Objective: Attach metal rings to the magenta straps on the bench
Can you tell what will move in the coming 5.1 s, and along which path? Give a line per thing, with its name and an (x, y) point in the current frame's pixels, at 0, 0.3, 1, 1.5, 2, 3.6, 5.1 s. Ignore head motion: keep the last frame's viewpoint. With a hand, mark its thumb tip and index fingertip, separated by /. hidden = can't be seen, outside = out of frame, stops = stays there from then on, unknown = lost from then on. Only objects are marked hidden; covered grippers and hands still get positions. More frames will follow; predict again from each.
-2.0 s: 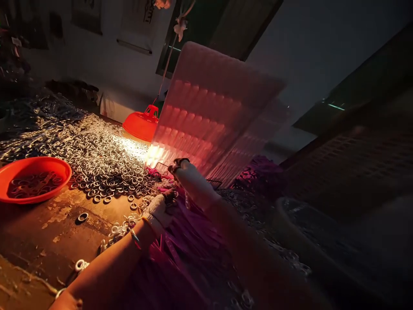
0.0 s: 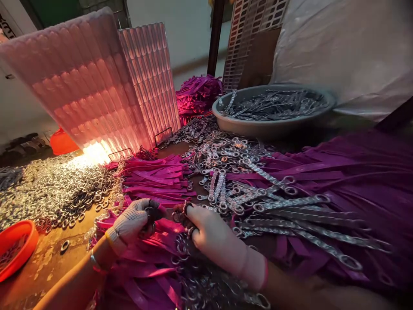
handful of metal rings: (148, 227) (149, 237) hidden hidden hidden (150, 234) (161, 211)
magenta strap: (161, 211) (161, 217) (171, 218) (166, 227) (168, 225) (154, 220) (172, 207)
left hand: (162, 211)/(163, 213) (162, 216)/(159, 230) (170, 232)/(173, 235) (170, 237)/(171, 240) (169, 238)/(173, 241) (152, 210)/(155, 210) (168, 195)/(172, 204)
right hand: (192, 225)/(178, 220) (180, 230)/(171, 227) (193, 236)/(180, 231) (185, 241)/(178, 236) (190, 239)/(183, 236) (157, 225)/(153, 221) (189, 206)/(188, 211)

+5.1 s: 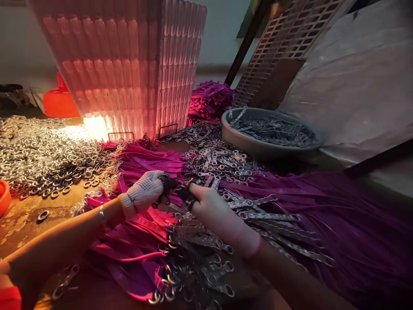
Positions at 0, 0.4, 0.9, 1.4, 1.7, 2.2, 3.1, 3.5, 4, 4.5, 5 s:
handful of metal rings: (161, 198) (157, 205) (152, 213) (150, 219) hidden hidden (151, 212) (158, 218) (152, 225) (157, 218) (163, 211)
magenta strap: hidden (166, 186) (168, 210) (166, 212) (169, 204) (166, 205) (172, 210) (172, 210) (172, 210) hidden hidden
patterned silver strap: hidden hidden hidden hidden hidden hidden hidden (214, 204) (215, 195) (179, 214) (182, 213)
left hand: (172, 184)/(174, 194) (176, 204)/(181, 204) (170, 199)/(167, 208) (167, 200)/(161, 207) (166, 209)/(167, 213) (166, 212)/(163, 218) (165, 192)/(170, 193) (168, 195)/(174, 213) (166, 209)/(167, 217) (167, 213)/(169, 219) (178, 193)/(174, 201)
right hand: (190, 198)/(187, 203) (206, 198)/(195, 192) (186, 214)/(177, 212) (181, 216)/(173, 214) (184, 213)/(176, 211) (180, 217)/(173, 213) (209, 193)/(210, 196) (211, 178)/(208, 179) (223, 178)/(220, 178) (187, 214)/(176, 207) (191, 217)/(187, 213)

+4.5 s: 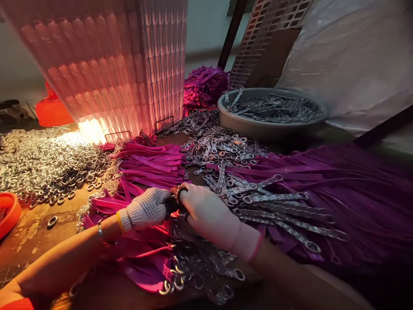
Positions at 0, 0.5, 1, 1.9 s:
handful of metal rings: (159, 212) (164, 205) hidden hidden
magenta strap: hidden hidden (159, 165) (160, 202)
left hand: (168, 207)/(171, 212) (177, 186)/(174, 194) (159, 171)/(166, 167) (164, 213)/(162, 216)
right hand: (188, 205)/(177, 200) (192, 208)/(189, 204) (211, 190)/(202, 191) (181, 208)/(171, 205)

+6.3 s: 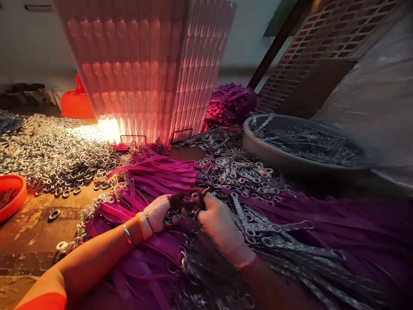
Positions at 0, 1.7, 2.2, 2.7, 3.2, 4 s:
magenta strap: hidden (178, 192) (186, 207) (181, 206) (178, 211) (176, 222)
left hand: (189, 201)/(189, 210) (193, 211)/(192, 208) (188, 208)/(186, 219) (181, 214)/(180, 218) (170, 215)/(178, 219) (163, 218)/(167, 218)
right hand: (194, 208)/(186, 197) (236, 202)/(222, 194) (204, 225)/(193, 224) (202, 221)/(192, 220) (195, 219)/(190, 217) (202, 234)/(198, 233)

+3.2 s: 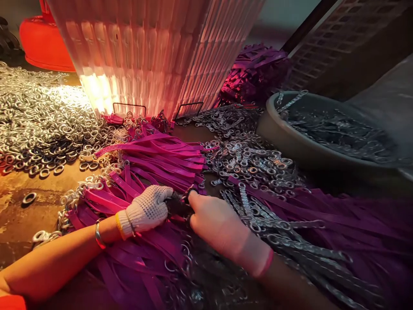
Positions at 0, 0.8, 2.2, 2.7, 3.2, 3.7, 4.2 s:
handful of metal rings: hidden hidden (177, 223) (167, 221) (166, 223) (164, 224) (161, 227)
magenta strap: (179, 201) (175, 212) hidden hidden hidden hidden hidden
magenta strap: hidden hidden hidden hidden (162, 153) (159, 145) (185, 202)
left hand: (170, 207)/(178, 212) (160, 207)/(164, 208) (187, 208)/(186, 215) (181, 203)/(177, 209) (151, 157)/(154, 158) (155, 147)/(161, 140) (193, 200)/(176, 212)
right hand: (199, 212)/(191, 208) (203, 226)/(197, 224) (199, 217)/(184, 194) (192, 222)/(185, 217) (190, 236)/(178, 225) (186, 228)/(175, 219) (206, 227)/(188, 215)

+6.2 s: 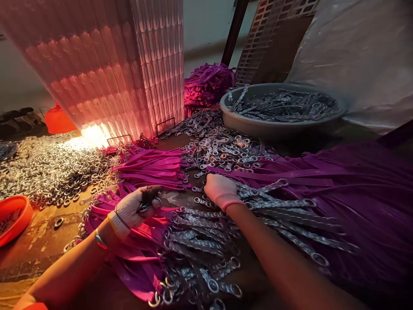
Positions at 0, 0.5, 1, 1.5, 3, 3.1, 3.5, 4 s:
handful of metal rings: (148, 205) (147, 207) (155, 208) hidden hidden hidden (140, 211) (143, 224)
patterned silver strap: (206, 188) (172, 198) (174, 199) (174, 206) hidden hidden hidden hidden
magenta strap: hidden hidden hidden hidden hidden hidden (154, 203) (158, 211)
left hand: (157, 193)/(161, 189) (155, 195)/(158, 189) (166, 191)/(167, 187) (166, 199)/(168, 201) unknown
right hand: (211, 184)/(209, 185) (168, 193)/(163, 186) (175, 195)/(174, 199) unknown

